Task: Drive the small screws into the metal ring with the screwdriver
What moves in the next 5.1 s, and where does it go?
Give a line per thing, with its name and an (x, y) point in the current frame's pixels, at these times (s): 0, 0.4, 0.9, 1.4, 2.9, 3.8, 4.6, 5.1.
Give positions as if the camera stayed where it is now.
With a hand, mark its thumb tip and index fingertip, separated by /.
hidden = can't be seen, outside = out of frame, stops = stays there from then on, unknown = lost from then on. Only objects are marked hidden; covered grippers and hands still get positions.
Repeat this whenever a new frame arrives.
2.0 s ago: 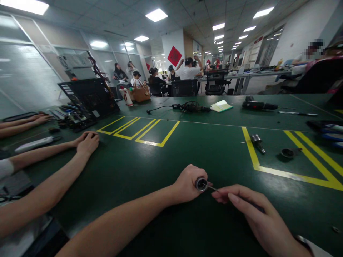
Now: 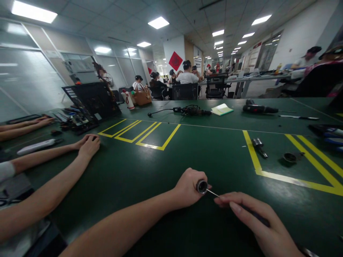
right hand: (229, 203)/(219, 203) (229, 208)/(219, 204) (229, 208)/(219, 203) (231, 199)/(219, 200) (230, 199)/(219, 200) (229, 208)/(218, 204) (231, 211)/(220, 206) (232, 194)/(222, 199)

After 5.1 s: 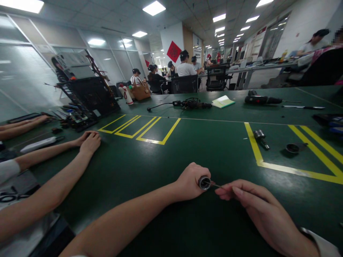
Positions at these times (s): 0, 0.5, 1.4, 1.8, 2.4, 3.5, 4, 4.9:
metal ring assembly with shaft: (205, 183) (205, 183) (204, 180) (204, 180) (204, 179) (199, 168) (205, 184) (206, 184)
purple-handled screwdriver: (240, 195) (241, 199) (243, 200) (246, 201) (246, 199) (243, 194) (241, 204) (239, 203)
left hand: (213, 186)/(206, 185) (212, 184)/(206, 184) (213, 184)/(206, 182) (212, 183)/(206, 181) (213, 182)/(206, 178) (205, 170)/(203, 168) (210, 184)/(208, 185) (205, 184)/(206, 185)
right hand: (233, 186)/(222, 191) (229, 193)/(220, 197) (235, 196)/(223, 198) (239, 195)/(230, 201) (233, 187)/(231, 203) (232, 188)/(224, 189) (228, 198)/(225, 207) (226, 199)/(222, 205)

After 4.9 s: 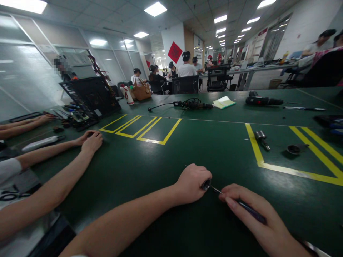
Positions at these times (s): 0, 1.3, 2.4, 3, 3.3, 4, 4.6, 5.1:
purple-handled screwdriver: (240, 203) (240, 192) (249, 195) (248, 200) (242, 209) (245, 200) (244, 192) (241, 215)
left hand: (206, 185)/(207, 186) (208, 184)/(207, 184) (209, 181)/(208, 181) (215, 187)/(212, 178) (210, 186)/(209, 184) (209, 189)/(209, 187) stops
right hand: (227, 200)/(223, 206) (232, 184)/(227, 192) (236, 183)/(236, 197) (237, 193)/(234, 203) (229, 210)/(220, 203) (234, 195)/(229, 203) (235, 184)/(230, 195) (229, 213)/(221, 211)

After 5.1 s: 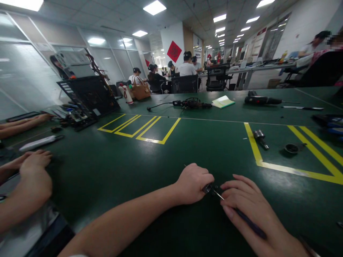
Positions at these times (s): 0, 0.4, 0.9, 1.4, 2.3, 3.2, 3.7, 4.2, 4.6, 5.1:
metal ring assembly with shaft: (208, 188) (204, 180) (204, 180) (205, 183) (206, 185) (209, 187) (192, 163) (196, 161) (198, 159) (208, 168)
purple-handled screwdriver: (240, 213) (240, 191) (242, 194) (240, 192) (243, 191) (251, 189) (253, 185) (231, 196) (236, 190) (253, 179)
left hand: (208, 187)/(208, 187) (208, 184)/(207, 183) (208, 183)/(207, 183) (209, 186)/(208, 186) (209, 186)/(208, 186) (215, 192)/(212, 186) (202, 165)/(198, 156) (197, 169)/(200, 152) (200, 164)/(200, 151) (212, 177)/(212, 159)
right hand: (228, 212)/(219, 210) (231, 183)/(225, 191) (231, 190)/(226, 197) (231, 183)/(226, 191) (236, 182)/(235, 194) (240, 174)/(242, 190) (239, 171)/(241, 185) (230, 199)/(218, 199) (229, 192)/(222, 193) (241, 172)/(239, 187)

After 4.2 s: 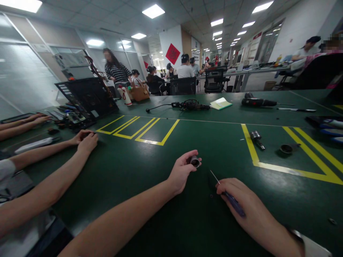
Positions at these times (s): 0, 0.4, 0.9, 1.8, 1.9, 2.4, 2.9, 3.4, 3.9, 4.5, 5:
metal ring assembly with shaft: (195, 162) (196, 160) (206, 168) (207, 172) (207, 172) (208, 176) (208, 178) (209, 178) (209, 178) (208, 180) (209, 181)
purple-handled screwdriver: (229, 196) (234, 190) (249, 178) (256, 176) (256, 188) (244, 212) (248, 210) (249, 208) (247, 211) (246, 220) (245, 224)
left hand: (196, 170)/(199, 153) (199, 165)/(199, 152) (210, 177)/(210, 159) (208, 179)/(209, 163) (208, 180)/(210, 163) (210, 182)/(212, 168) (208, 183)/(212, 170) (206, 185)/(214, 173) (208, 184)/(214, 173) (208, 186)/(215, 175) (208, 184)/(215, 175)
right hand: (228, 199)/(217, 199) (227, 191)/(220, 193) (238, 171)/(236, 186) (251, 169)/(244, 181) (246, 183)/(237, 189) (229, 210)/(219, 203) (231, 205)/(222, 199) (231, 203)/(221, 200) (229, 207)/(220, 199) (229, 217)/(218, 204) (228, 219)/(216, 208)

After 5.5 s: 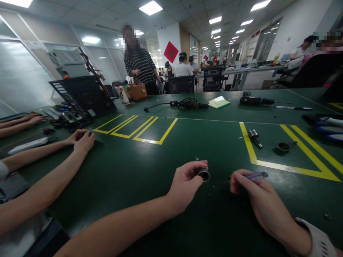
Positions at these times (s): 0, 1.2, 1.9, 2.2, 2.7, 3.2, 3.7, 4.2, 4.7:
purple-handled screwdriver: (244, 178) (244, 215) (241, 220) (243, 187) (236, 190) (234, 191) (244, 203) (242, 207) (246, 210)
left hand: (203, 179)/(209, 168) (209, 182)/(210, 166) (207, 178)/(210, 170) (201, 175)/(203, 163) (202, 177)/(205, 165) (203, 176)/(203, 163) (207, 175)/(207, 165) (206, 176)/(209, 171) (206, 177)/(208, 167)
right hand: (233, 172)/(231, 185) (228, 209)/(219, 199) (225, 213)/(215, 204) (233, 181)/(232, 197) (222, 185)/(225, 203) (220, 185)/(223, 203) (228, 197)/(218, 194) (225, 201)/(216, 197) (228, 204)/(219, 196)

